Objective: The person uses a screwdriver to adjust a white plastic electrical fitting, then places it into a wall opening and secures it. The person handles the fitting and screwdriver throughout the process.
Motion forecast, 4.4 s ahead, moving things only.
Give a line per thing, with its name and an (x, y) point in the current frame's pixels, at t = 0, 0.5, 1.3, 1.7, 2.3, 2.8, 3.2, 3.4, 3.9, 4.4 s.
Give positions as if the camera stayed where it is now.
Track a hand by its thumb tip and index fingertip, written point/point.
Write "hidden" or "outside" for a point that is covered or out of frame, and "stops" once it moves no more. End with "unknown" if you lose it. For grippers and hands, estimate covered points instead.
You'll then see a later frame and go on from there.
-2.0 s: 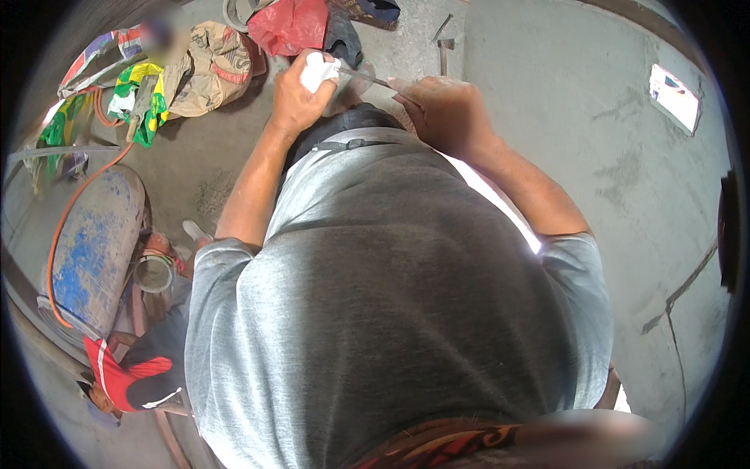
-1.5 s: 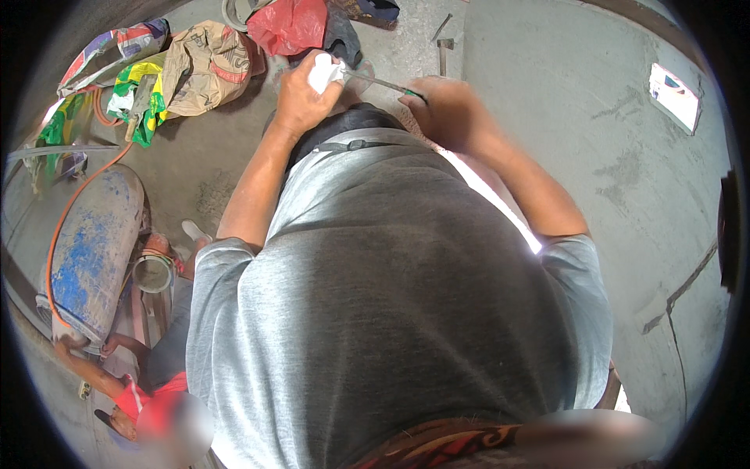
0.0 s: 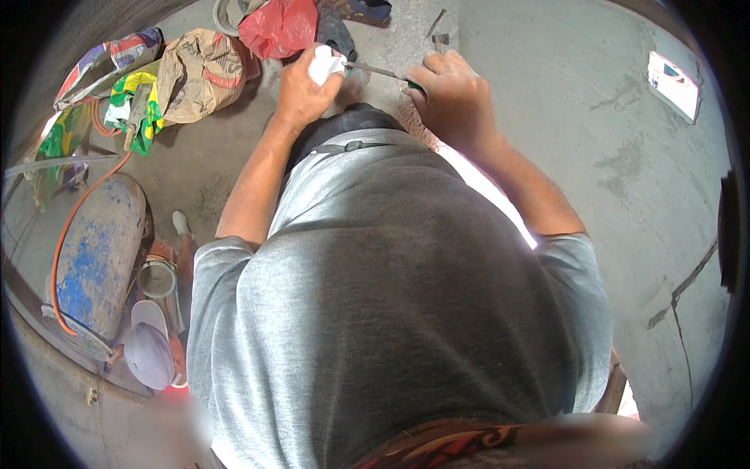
white round plastic junction box: (326, 64) (328, 64) (337, 68) (345, 67) stops
thin metal saw blade tool: (382, 72) (378, 69) (401, 60) (372, 44) (353, 61) (366, 39) (348, 49) (360, 38) (355, 37) (357, 32)
left hand: (340, 72)/(334, 58) (342, 69)/(336, 56) (351, 73)/(347, 61) (364, 75)/(354, 60) (361, 74)/(353, 59) (354, 71)/(352, 55) (349, 72)/(349, 57) (351, 67)/(351, 57) (336, 50)/(347, 52) (328, 39)/(348, 46)
right hand: (406, 89)/(412, 78) (411, 80)/(408, 74) (406, 68)/(415, 66) (361, 64)/(374, 81) (371, 69)/(369, 56) (366, 65)/(372, 63) (364, 65)/(364, 48) (362, 63)/(369, 51) (356, 57)/(365, 50) (353, 58)/(366, 46)

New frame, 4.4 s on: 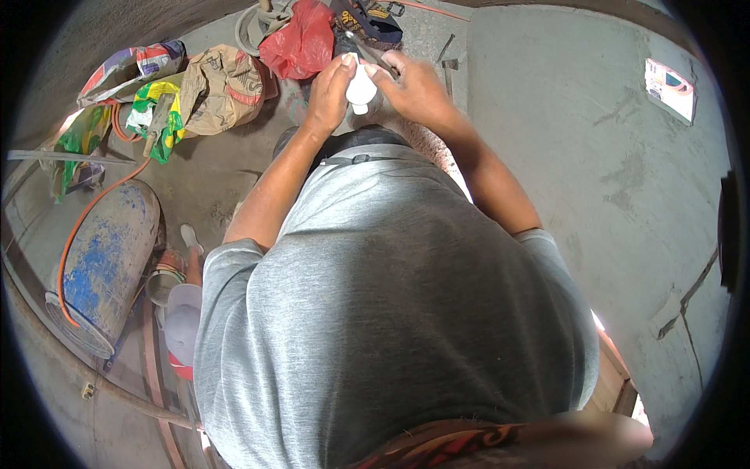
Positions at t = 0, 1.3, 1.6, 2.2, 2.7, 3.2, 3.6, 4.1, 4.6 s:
white round plastic junction box: (360, 88) (328, 52) (335, 63) (330, 69) (327, 81) (305, 95) (316, 117) (339, 150) (336, 154)
white round plastic lid: hidden (319, 48) (340, 57) (338, 64) (352, 47) (385, 79) (397, 52) (382, 33) hidden
thin metal saw blade tool: (371, 54) (368, 64) (339, 57) (352, 66) (378, 32) (400, 65) (407, 44) hidden hidden
navy tool bag with yellow lettering: (370, 22) (370, 22) (370, 22) (370, 22) (370, 22) (370, 22) (370, 22) (370, 22) outside
left hand: (345, 60)/(362, 67) (284, 29)/(340, 30) (301, 32)/(345, 38) (295, 40)/(349, 57) (293, 47)/(340, 66) (283, 69)/(315, 84) (300, 96)/(326, 106) (320, 136)/(342, 145) (320, 141)/(341, 149)
right hand: (367, 77)/(379, 67) (340, 84)/(356, 47) (331, 90)/(347, 35) (328, 95)/(334, 47) (355, 51)/(356, 57) (390, 79)/(394, 77) (402, 51)/(408, 50) (385, 33)/(388, 30) (390, 47)/(389, 39)

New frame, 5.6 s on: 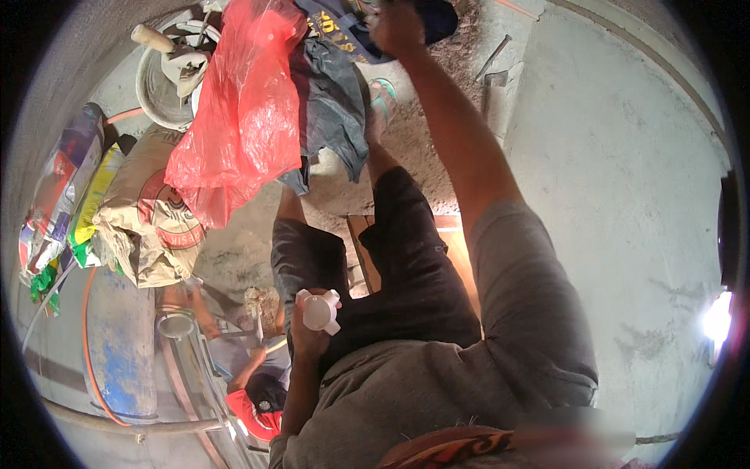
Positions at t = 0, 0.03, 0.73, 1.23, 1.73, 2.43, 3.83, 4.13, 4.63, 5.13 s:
white round plastic junction box: (319, 312) (319, 312) (315, 305) (317, 315) (313, 315) (323, 301) outside outside outside outside
navy tool bag with yellow lettering: (375, 26) (376, 27) (361, 31) (373, 32) (381, 26) (342, 53) stops
clear screwdriver handle with red end: hidden hidden hidden hidden hidden (388, 210) outside outside outside outside
red screwdriver shaft: hidden hidden hidden hidden hidden (426, 123) outside outside outside outside
left hand: (301, 300)/(324, 294) (300, 298)/(324, 294) (304, 292)/(320, 289) (295, 302)/(319, 297) (290, 302)/(319, 297) (335, 298)/(331, 287) outside outside outside outside
right hand: (384, 21)/(388, 18) (374, 27)/(377, 23) (305, 54)/(311, 36) (348, 30)/(354, 31) (348, 25)/(348, 13) (408, 167)/(388, 150) outside outside outside outside

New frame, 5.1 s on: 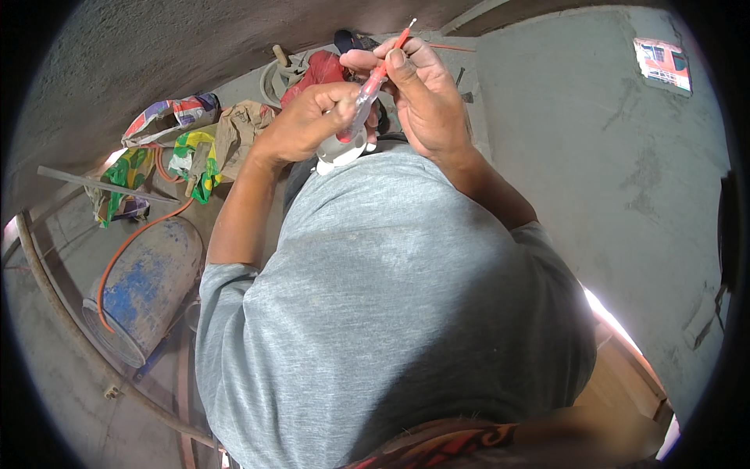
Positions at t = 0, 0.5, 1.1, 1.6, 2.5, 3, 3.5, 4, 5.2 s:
white round plastic junction box: (341, 149) (384, 124) (374, 110) (367, 137) (365, 145) (361, 139) (356, 142) (354, 145) (355, 124)
clear screwdriver handle with red end: (357, 115) (386, 78) (389, 64) (388, 99) (377, 115) (373, 110) (360, 106) (356, 109) (375, 134)
red screwdriver shaft: (394, 49) (399, 6) outside (439, 49) (407, 59) (395, 59) (373, 49) (373, 49) (410, 93)
left hand: (363, 101)/(374, 120) (388, 57)/(404, 75) (396, 58)/(396, 71) (401, 101)/(403, 113) (387, 123)/(387, 130) (384, 112)/(383, 125) (354, 95)/(378, 115) (351, 110)/(372, 121) (383, 167)/(375, 120)
right hand: (400, 53)/(374, 53) (406, 2)/(377, 8) outside (473, 41)/(457, 39) (417, 38)/(386, 35) (399, 28)/(387, 41) (373, 20)/(362, 36) (379, 8)/(368, 24) (404, 96)/(396, 81)

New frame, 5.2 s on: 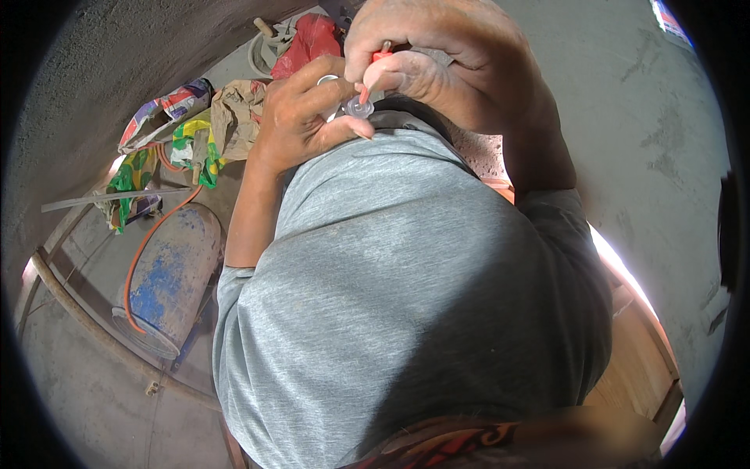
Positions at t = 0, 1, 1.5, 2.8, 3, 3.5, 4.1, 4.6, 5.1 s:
white round plastic junction box: (334, 100) (338, 110) (339, 111) (339, 122) (342, 123) (342, 116) (337, 117) (340, 97) (290, 117)
clear screwdriver handle with red end: (360, 108) (346, 87) (342, 89) (334, 88) (340, 88) (342, 82) (331, 79) (323, 72) (287, 87)
red screwdriver shaft: (375, 68) (342, 23) outside (398, 32) (402, 33) (389, 47) (378, 51) (357, 74) (305, 78)
left hand: (374, 143)/(357, 92) (353, 91)/(354, 91) (352, 89)/(359, 93) (331, 79)/(353, 88) (338, 80)/(361, 86) (341, 74)/(359, 75) (326, 70)/(350, 70) (325, 71)/(340, 71) (255, 114)/(271, 107)
right hand: (367, 74)/(355, 55) (343, 21)/(310, 20) outside (415, 27)/(368, 13) (414, 34)/(369, 15) (394, 40)/(367, 33) (387, 37)/(353, 43) (341, 89)/(336, 79) (299, 92)/(307, 94)

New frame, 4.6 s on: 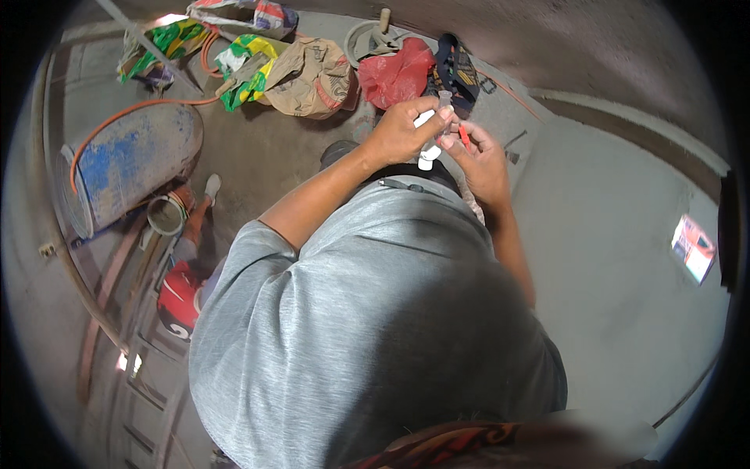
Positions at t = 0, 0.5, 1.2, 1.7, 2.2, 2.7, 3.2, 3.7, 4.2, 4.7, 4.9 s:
white round plastic junction box: (428, 138) (358, 112) (328, 89) stops
clear screwdriver handle with red end: (445, 115) (390, 92) (365, 124) (350, 119) (360, 119) (325, 82) stops
red screwdriver shaft: (464, 137) (408, 97) (379, 132) (367, 125) (374, 124) (337, 82) (352, 84) (361, 108) (378, 150) (409, 236) (393, 181)
left hand: (446, 114)/(450, 122) (338, 86)/(352, 91) (299, 75)/(310, 80) (286, 90)/(305, 84) (321, 96)/(321, 101) (324, 112)/(328, 118) (346, 86)/(351, 88) (381, 98)/(380, 106) (397, 173)/(397, 185) (378, 246)/(366, 246) (373, 193)/(352, 214)
right hand: (445, 138)/(443, 125) (396, 104)/(396, 109) (368, 137)/(376, 139) (354, 129)/(363, 132) (361, 128)/(371, 129) (331, 85)/(342, 83) (354, 70)/(343, 75) (396, 98)/(388, 84) (428, 172)/(429, 157) (461, 224)/(469, 208) (486, 151)/(487, 142)

